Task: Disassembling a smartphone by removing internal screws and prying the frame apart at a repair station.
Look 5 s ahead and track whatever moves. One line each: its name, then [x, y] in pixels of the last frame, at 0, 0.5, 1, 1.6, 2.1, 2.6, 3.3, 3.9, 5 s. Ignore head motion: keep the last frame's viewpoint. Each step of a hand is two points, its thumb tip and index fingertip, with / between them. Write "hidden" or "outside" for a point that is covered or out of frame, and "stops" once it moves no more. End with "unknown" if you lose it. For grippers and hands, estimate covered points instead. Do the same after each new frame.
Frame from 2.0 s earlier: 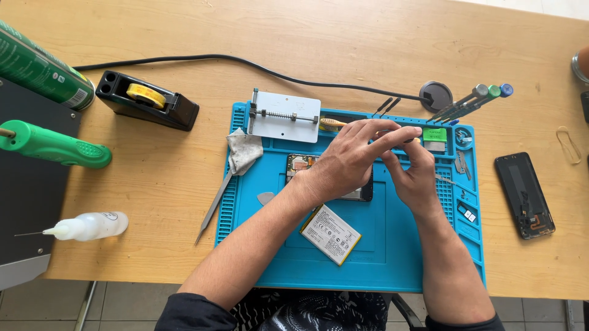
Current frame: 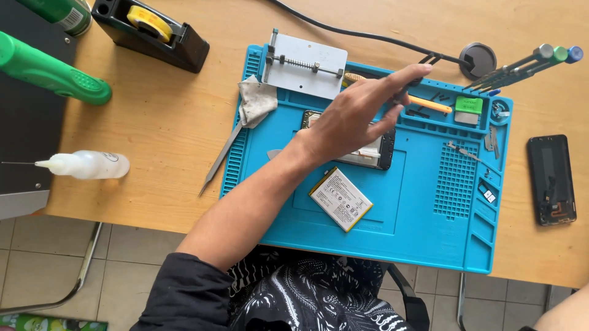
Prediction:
dark precision screwdriver: [401, 92] [397, 72] [433, 101] [478, 101] [459, 99] [472, 116] [453, 136] [448, 133] [443, 152]
left hand: [401, 107]/[420, 68] [392, 90]/[409, 55] [431, 114]/[459, 86] [357, 98]/[367, 55] [350, 98]/[364, 60] [378, 133]/[378, 117] [383, 139]/[373, 135] [381, 134]/[372, 134] [357, 163]/[368, 114]

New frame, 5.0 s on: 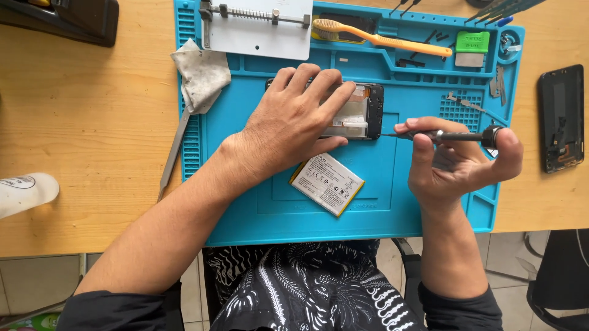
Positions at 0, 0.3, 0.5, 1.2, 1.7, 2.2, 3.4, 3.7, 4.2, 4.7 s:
dark precision screwdriver: [445, 136] [441, 135] [438, 133] [415, 126] [415, 120] [423, 126] [424, 122] [419, 123] [423, 121] [417, 124]
left hand: [339, 144]/[346, 86] [339, 145]/[346, 86] [339, 145]/[348, 84] [338, 141]/[354, 90] [339, 140]/[359, 88] [336, 139]/[356, 85] [337, 144]/[354, 83] [337, 145]/[353, 85] [335, 145]/[354, 82] [324, 91]/[328, 79]
right hand: [427, 130]/[494, 135] [421, 130]/[481, 130] [420, 129]/[479, 129] [396, 133]/[446, 103] [399, 131]/[443, 94] [400, 142]/[458, 114] [406, 134]/[463, 113] [404, 131]/[455, 117] [405, 139]/[462, 111] [400, 136]/[450, 118]

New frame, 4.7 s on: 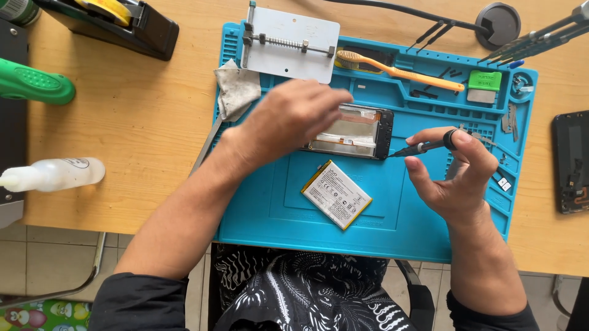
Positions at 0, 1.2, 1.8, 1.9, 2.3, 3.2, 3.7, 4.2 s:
white metal circuit board holder: [291, 45] [294, 45] [248, 24] [185, 67] [134, 125] [95, 168] stops
clear needle-tip squeeze bottle: [55, 174] [55, 174] [55, 174] [55, 174] [55, 174] [3, 106] outside outside
green-handled tool: [33, 83] [33, 83] [33, 83] [33, 83] [33, 83] [33, 83] outside outside
left hand: [341, 112]/[345, 102] [299, 60]/[303, 39] [218, 43]/[223, 26] [179, 84]/[170, 66] [142, 130]/[129, 129] [54, 120]/[19, 123] [79, 114]/[15, 89] [23, 81]/outside
right hand: [408, 158]/[453, 143] [415, 151]/[451, 130] [404, 152]/[444, 131] [402, 155]/[440, 132] [397, 157]/[434, 136] [400, 152]/[437, 133] [401, 152]/[440, 132] [398, 157]/[434, 134]

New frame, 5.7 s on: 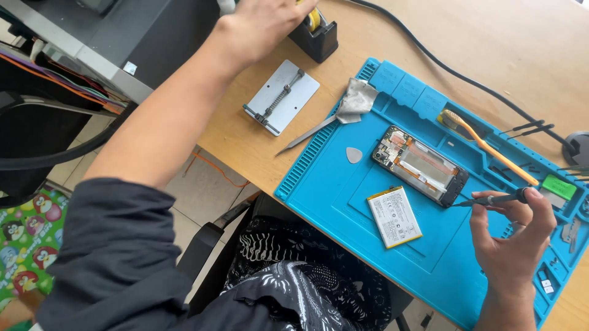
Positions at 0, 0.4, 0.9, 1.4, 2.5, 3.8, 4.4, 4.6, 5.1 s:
dark precision screwdriver: [492, 200] [494, 203] [497, 204] [495, 203] [499, 207] stops
black tape dispenser with yellow tape: [313, 30] [290, 66] [211, 86] [209, 65] [216, 72] stops
left hand: [260, 13]/outside [278, 48]/[299, 57] [210, 94]/[227, 92] [203, 96]/[217, 91] [283, 30]/[280, 17] [408, 195]/[431, 169] [413, 198]/[428, 177] stops
right hand: [476, 207]/[520, 193] [470, 206]/[523, 195] [473, 207]/[526, 190] [472, 204]/[523, 186] [479, 210]/[532, 205] [487, 211]/[533, 208] [478, 208]/[532, 207] [483, 212]/[537, 210] [488, 212]/[533, 207]

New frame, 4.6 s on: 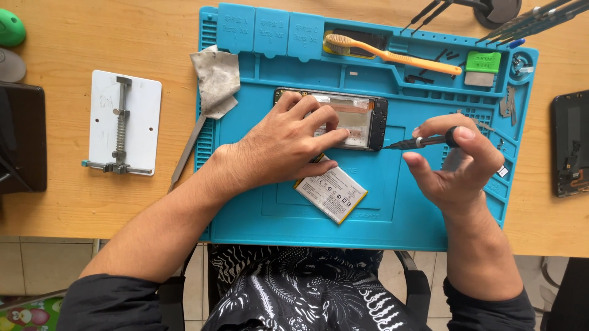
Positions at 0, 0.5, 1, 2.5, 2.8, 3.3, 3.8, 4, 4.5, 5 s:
right hand: [408, 153]/[460, 136] [414, 148]/[454, 136] [406, 148]/[447, 131] [410, 146]/[448, 116] [404, 145]/[444, 116] [401, 150]/[443, 122] [399, 146]/[440, 123] [398, 147]/[436, 128] [405, 148]/[442, 125] [400, 149]/[441, 126]

